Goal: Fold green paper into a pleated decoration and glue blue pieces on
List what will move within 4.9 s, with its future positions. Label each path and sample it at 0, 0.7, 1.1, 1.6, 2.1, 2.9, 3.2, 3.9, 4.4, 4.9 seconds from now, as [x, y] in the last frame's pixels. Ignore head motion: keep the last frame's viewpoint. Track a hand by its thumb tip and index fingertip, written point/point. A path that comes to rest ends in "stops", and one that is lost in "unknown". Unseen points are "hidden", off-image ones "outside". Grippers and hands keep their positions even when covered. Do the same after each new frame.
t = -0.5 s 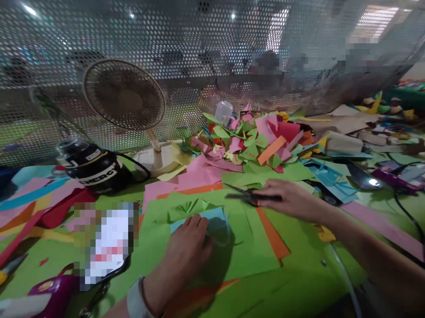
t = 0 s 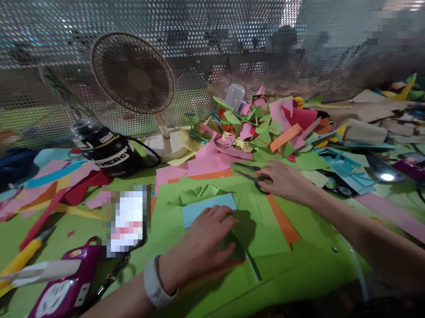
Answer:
red and black utility knife: [255, 169] [263, 172] stops
black-handled scissors: [257, 181] [258, 186] [237, 179] [237, 183] [229, 189] [225, 230] [224, 231] [224, 232] [224, 231] [226, 228]
thin blue paper strip: [247, 254] [215, 227] [208, 245] [209, 241] [200, 252] [182, 234] [183, 234] [183, 237] [183, 237] [181, 241]
left hand: [231, 239]/[237, 225] [220, 224]/[218, 218] [213, 237]/[211, 232] [213, 239]/[210, 236] [213, 220]/[209, 230] [195, 211]/[198, 214] [194, 213]/[196, 218] stops
right hand: [262, 178]/[261, 177] [267, 194]/[269, 193] [233, 192]/[240, 183] [218, 203]/[226, 178] [213, 211]/[217, 191] [218, 248]/[222, 240] [218, 249]/[221, 245] [220, 254]/[223, 245] [220, 254]/[222, 244] [219, 246]/[225, 242]

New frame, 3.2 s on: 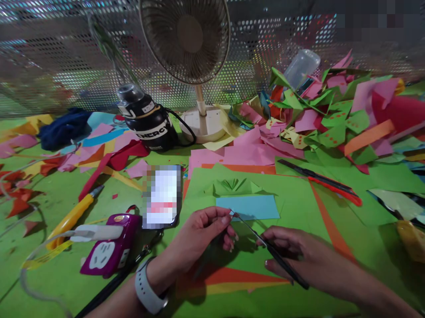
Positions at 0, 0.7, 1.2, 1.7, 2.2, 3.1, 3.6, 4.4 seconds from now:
black-handled scissors: [268, 246] [267, 247] [266, 245] [268, 242] [271, 238] [267, 245] [268, 244] [270, 241]

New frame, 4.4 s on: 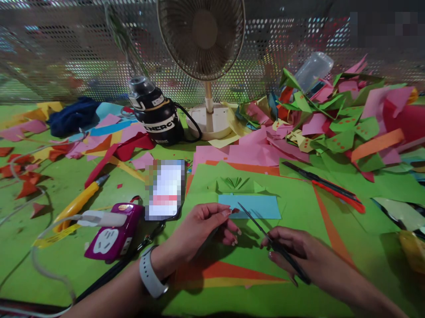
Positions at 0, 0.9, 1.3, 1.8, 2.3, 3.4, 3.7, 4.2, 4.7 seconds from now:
black-handled scissors: [271, 240] [267, 246] [268, 244] [269, 245] [268, 246] [269, 247] [271, 245] [269, 249] [269, 244]

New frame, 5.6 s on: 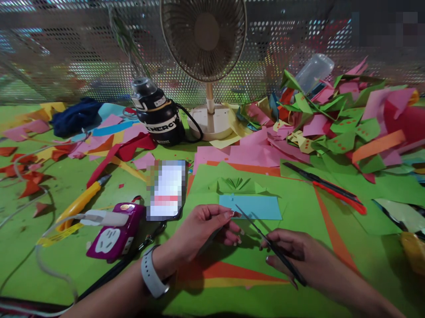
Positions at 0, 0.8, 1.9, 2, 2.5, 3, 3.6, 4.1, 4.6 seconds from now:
right hand: [260, 262]/[262, 255] [259, 272]/[261, 260] [261, 269]/[261, 260] [261, 270]/[261, 260] [260, 268]/[259, 260] [260, 269]/[261, 261] [261, 263]/[262, 256] [260, 267]/[261, 258] [259, 268]/[261, 260]

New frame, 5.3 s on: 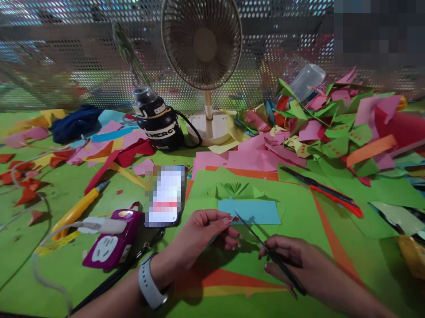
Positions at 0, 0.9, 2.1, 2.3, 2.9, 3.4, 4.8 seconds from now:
thin blue paper strip: [218, 234] [218, 233] [219, 233] [219, 233] [219, 230] [230, 220] [230, 220]

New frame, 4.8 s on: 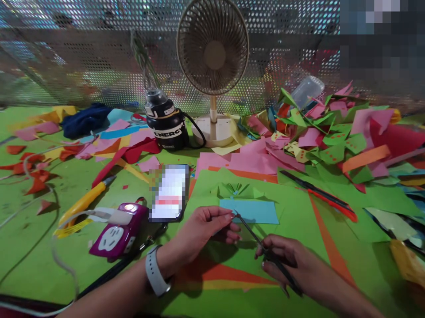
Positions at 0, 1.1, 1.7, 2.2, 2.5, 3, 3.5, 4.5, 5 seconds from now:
right hand: [254, 268]/[257, 262] [254, 265]/[258, 259] [253, 264]/[257, 261] [253, 267]/[257, 263] [252, 271]/[257, 263] [252, 268]/[258, 258] [256, 256]/[258, 256] [253, 269]/[257, 263] [253, 263]/[258, 258]

